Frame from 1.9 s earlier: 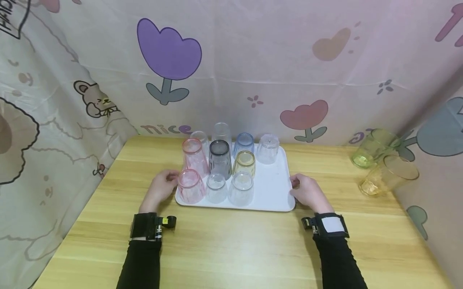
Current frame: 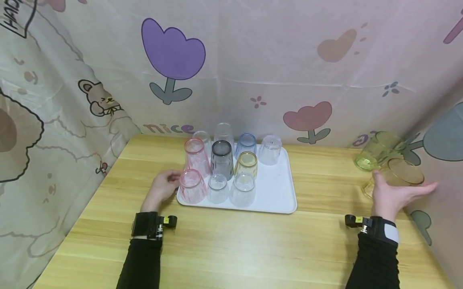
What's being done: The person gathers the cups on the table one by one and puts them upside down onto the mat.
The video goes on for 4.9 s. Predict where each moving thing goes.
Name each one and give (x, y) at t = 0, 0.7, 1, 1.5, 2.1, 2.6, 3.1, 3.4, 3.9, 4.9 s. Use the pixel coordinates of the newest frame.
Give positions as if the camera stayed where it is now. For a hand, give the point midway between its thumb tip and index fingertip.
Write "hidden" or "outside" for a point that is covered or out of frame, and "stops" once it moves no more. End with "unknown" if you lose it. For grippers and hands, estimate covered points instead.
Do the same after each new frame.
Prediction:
tall amber glass: (393, 178) (392, 179) (380, 177) (353, 160) (321, 152) (297, 154) (273, 161) (264, 166) (259, 169) (260, 152)
left hand: (183, 179) (183, 179) (183, 179) (183, 179) (178, 171) (169, 154) (226, 165) (244, 177) (248, 179) (257, 157)
right hand: (416, 178) (401, 177) (395, 175) (364, 160) (333, 152) (308, 153) (284, 159) (276, 159) (268, 162) (296, 168)

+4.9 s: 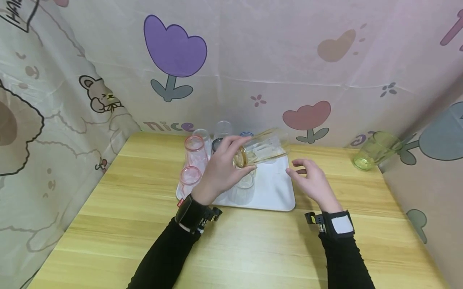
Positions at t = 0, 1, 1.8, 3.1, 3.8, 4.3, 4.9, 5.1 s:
tall amber glass: (260, 149) (272, 156) (272, 163) stops
left hand: (257, 154) (282, 146) (282, 152) (186, 129) (178, 164) (184, 171) stops
right hand: (295, 167) (296, 187) (296, 187) (296, 188) (296, 187) (296, 188) (345, 147) (374, 136)

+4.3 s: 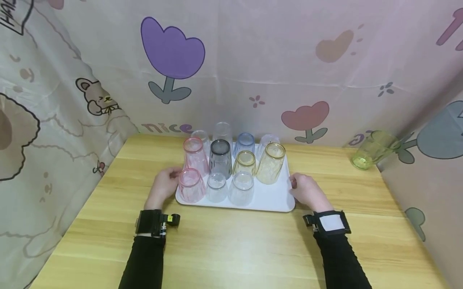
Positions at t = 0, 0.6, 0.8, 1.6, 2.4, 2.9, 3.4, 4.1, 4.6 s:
tall green glass: (375, 150) (375, 150) (375, 150) (375, 150) (372, 150) (354, 142) (331, 142) (285, 153) (266, 162)
left hand: (183, 173) (182, 175) (183, 176) (182, 176) (182, 175) (182, 175) (182, 175) (169, 151) (231, 169)
right hand: (296, 188) (344, 147) (373, 136) (390, 145) (386, 148) (371, 141) (344, 141) (296, 152) (277, 157)

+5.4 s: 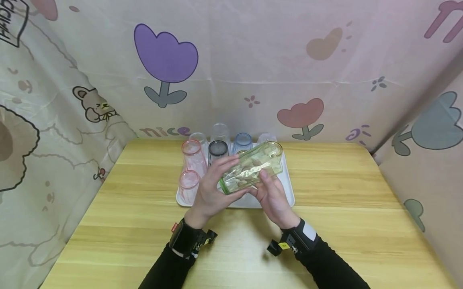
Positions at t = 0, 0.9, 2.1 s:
tall green glass: (250, 169) (264, 161) (275, 180)
left hand: (247, 178) (261, 169) (287, 175)
right hand: (262, 162) (309, 145) (294, 182)

